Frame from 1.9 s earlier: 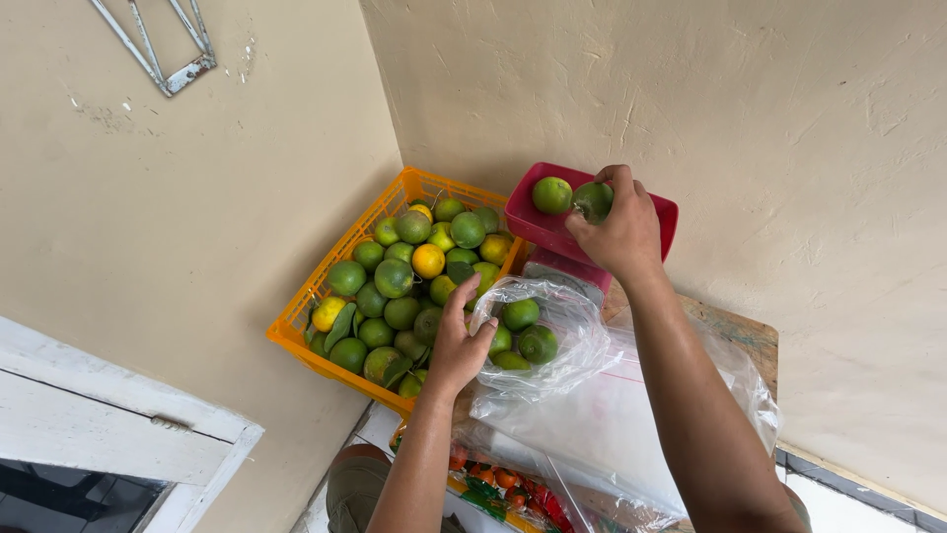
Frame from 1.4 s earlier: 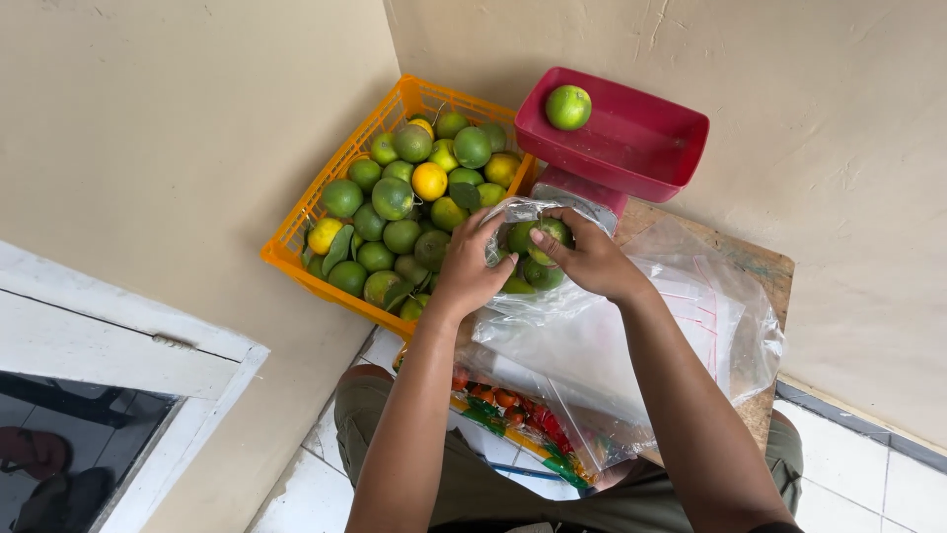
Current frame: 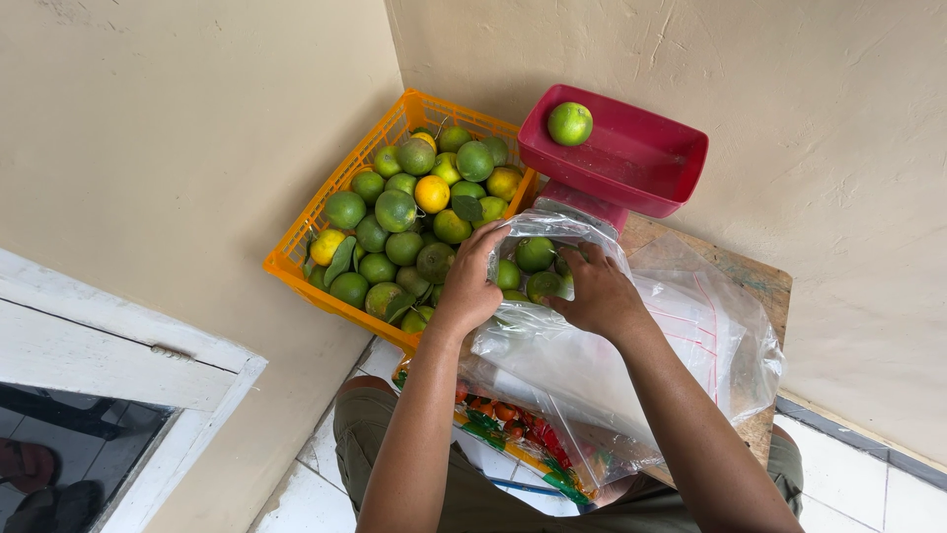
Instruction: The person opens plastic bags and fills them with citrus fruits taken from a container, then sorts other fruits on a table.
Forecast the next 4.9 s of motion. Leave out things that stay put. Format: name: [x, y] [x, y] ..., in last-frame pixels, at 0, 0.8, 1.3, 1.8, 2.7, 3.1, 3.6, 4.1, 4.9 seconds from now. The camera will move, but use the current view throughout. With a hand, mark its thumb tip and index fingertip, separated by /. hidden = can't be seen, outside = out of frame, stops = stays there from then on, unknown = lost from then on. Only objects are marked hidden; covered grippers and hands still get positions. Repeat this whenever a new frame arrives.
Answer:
dark green citrus fruit: [567, 259] [581, 273] stops
light green citrus fruit: [570, 123] [570, 123] [571, 131] [569, 200] [605, 308] stops
left hand: [481, 294]/[509, 228] [501, 273]/[502, 215] [500, 276]/[520, 245] [497, 279]/[507, 225] [485, 290]/[514, 228] [499, 291]/[514, 226] [516, 311]/[503, 247] [517, 324]/[476, 296] [509, 293]/[500, 281]
right hand: [547, 300]/[563, 251] [553, 152]/[561, 124] [559, 150]/[581, 121] [560, 196]/[567, 186] [600, 285]/[605, 260] [611, 286]/[619, 277] [628, 266]/[632, 286] [614, 275]/[631, 264] [611, 275]/[616, 272]

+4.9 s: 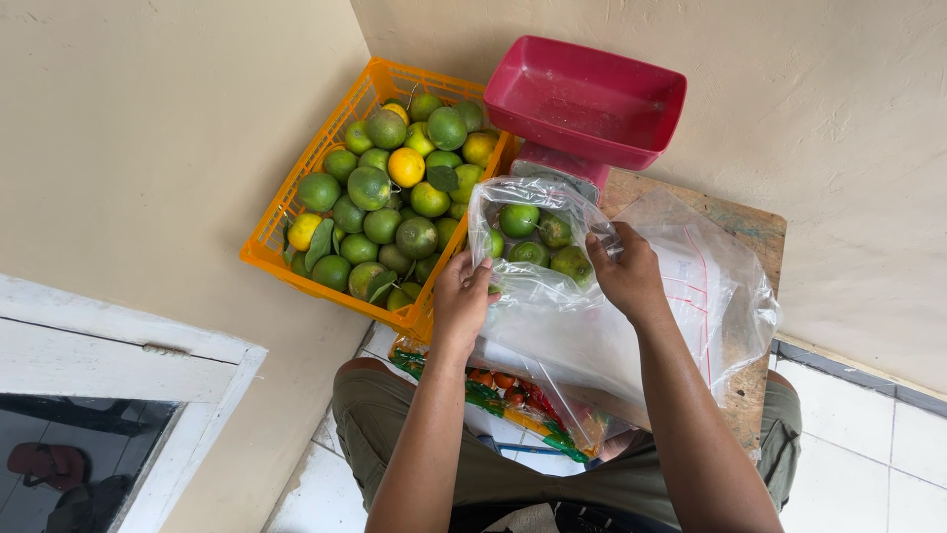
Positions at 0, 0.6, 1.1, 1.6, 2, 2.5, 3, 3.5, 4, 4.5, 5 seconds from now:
clear plastic bag: [539, 244] [534, 244] [529, 253] [527, 259] [534, 262] [532, 266] [532, 257] [528, 261] [527, 253] stops
left hand: [487, 262]/[480, 250] [479, 274]/[487, 261] [460, 264]/[471, 262] [449, 257]/[469, 250] [453, 263]/[468, 258] [501, 307]/[484, 263] [476, 301]/[457, 227] [482, 287]/[466, 236] [360, 251]/[362, 223] [382, 252]/[371, 217] [385, 256]/[376, 217]
right hand: [591, 234]/[598, 230] [594, 212]/[586, 232] [603, 219]/[596, 233] [602, 217]/[589, 232] [632, 215]/[615, 220] [583, 284]/[588, 226] [613, 254]/[597, 189] [579, 259]/[569, 212] [449, 260]/[420, 210] [417, 264]/[414, 211] [410, 268]/[427, 221]

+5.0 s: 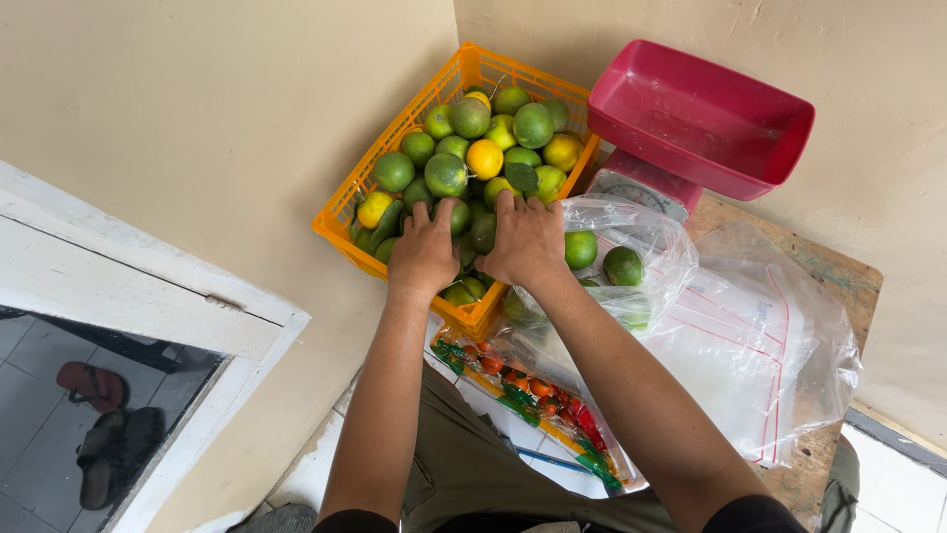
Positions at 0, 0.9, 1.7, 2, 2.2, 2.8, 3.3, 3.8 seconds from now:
large mottled green citrus fruit: [487, 231] [487, 226] [534, 195] [559, 230] [554, 228] [552, 229] stops
round green citrus fruit: [420, 197] [427, 211] [449, 220] [454, 224] [456, 228] [451, 231] [464, 226] [473, 224]
left hand: [454, 247]/[451, 206] [420, 199]/[417, 194] [431, 213]/[439, 199] [442, 211]/[441, 200] [441, 216]/[450, 200] [450, 222]/[449, 203] [482, 234]/[462, 204] [480, 230]/[469, 195]
right hand: [478, 263]/[503, 218] [474, 225]/[504, 216] [518, 209]/[540, 164] [553, 221]/[553, 199] [557, 206]/[547, 198] [557, 226]/[551, 197] [566, 224]/[556, 204] [538, 242]/[554, 202]

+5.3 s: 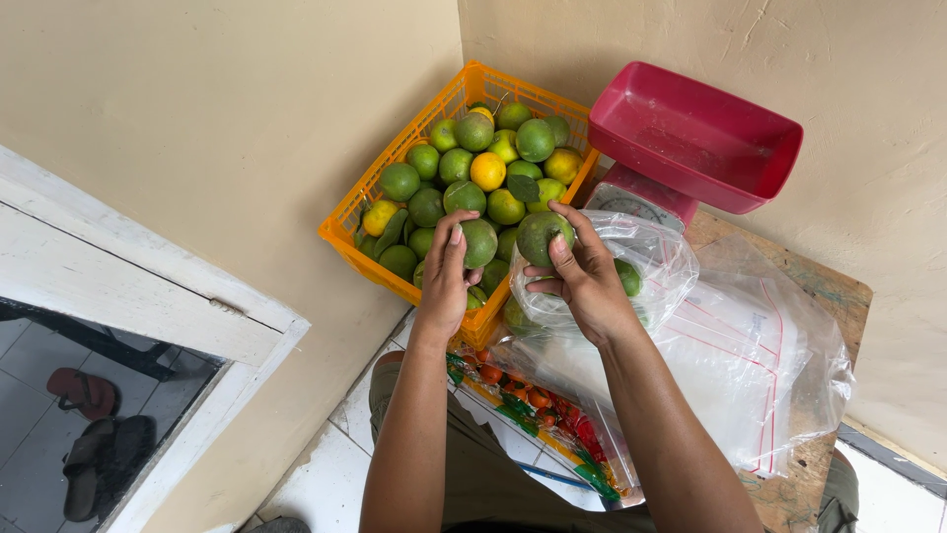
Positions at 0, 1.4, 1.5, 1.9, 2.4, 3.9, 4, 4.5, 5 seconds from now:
large mottled green citrus fruit: [545, 238] [553, 252] [555, 251] [576, 246] [635, 204] [641, 108] [643, 108] [650, 109] [651, 111]
left hand: [452, 232]/[474, 217] [501, 247]/[484, 227] [513, 257]/[483, 224] [506, 256]/[474, 220] [501, 247]/[477, 227] [621, 158]/[605, 125] [621, 158]/[604, 124] [621, 169]/[608, 127] [604, 189]/[594, 153]
right hand: [555, 235]/[551, 201] [527, 257]/[548, 224] [529, 260]/[550, 224] [554, 259]/[588, 219] [612, 217]/[657, 176] [638, 126]/[658, 88] [637, 132]/[659, 88] [649, 128]/[679, 77] [648, 148]/[656, 120]

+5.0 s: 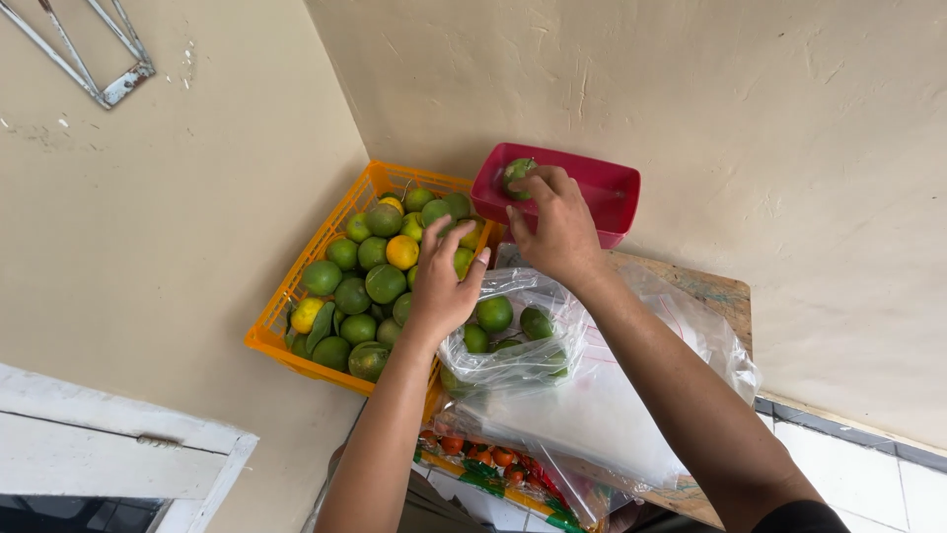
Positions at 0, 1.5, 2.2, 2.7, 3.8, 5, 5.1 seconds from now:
round green citrus fruit: [405, 309] [392, 313] [403, 282] [399, 306] [399, 307] [400, 316] [401, 315]
green citrus fruit with stem and leaf: [368, 361] hidden [310, 305] [349, 308] [359, 305] [362, 310] [354, 308]
left hand: [485, 252]/[473, 223] [377, 368]/[366, 341] [334, 279]/[312, 289] [289, 297]/[341, 294] [339, 296]/[351, 282] [341, 299]/[349, 286] [328, 298]/[346, 287]
right hand: [515, 211]/[514, 189] [384, 315]/[400, 298] [407, 286]/[409, 258] [411, 291]/[400, 284] [411, 294]/[400, 288] [404, 305]/[396, 297] [407, 303]/[396, 295]

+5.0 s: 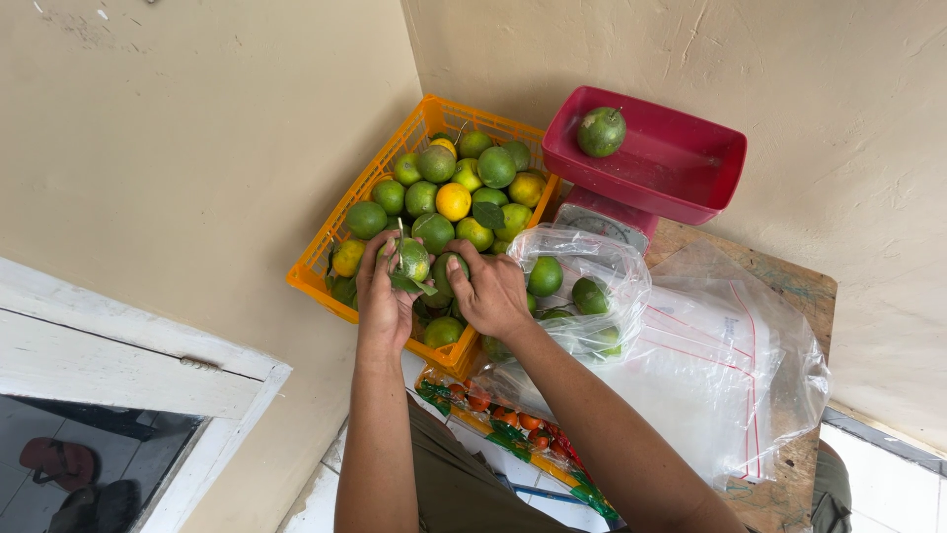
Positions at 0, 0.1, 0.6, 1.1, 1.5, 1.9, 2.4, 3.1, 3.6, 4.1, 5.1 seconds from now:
green citrus fruit with stem and leaf: [410, 261] [402, 258] [400, 261] [388, 262] [425, 260] [448, 274] [606, 162] [598, 138] [584, 146] stops
left hand: [389, 246]/[398, 234] [376, 244]/[394, 234] [363, 244]/[397, 236] [355, 249]/[382, 241] [406, 244]/[408, 245] [434, 258]/[434, 254] [449, 266]/[449, 255] [529, 260]/[520, 237] [521, 277]/[511, 249] [522, 276]/[508, 251] [514, 269]/[503, 247]
right hand: [455, 261]/[446, 251] [459, 260]/[447, 249] [463, 252]/[450, 242] [434, 285]/[440, 261] [462, 270]/[444, 227] [461, 297]/[440, 239] [597, 188]/[633, 137] [582, 154]/[620, 128] [580, 155]/[597, 133] [584, 159]/[599, 135] [600, 168]/[620, 139]

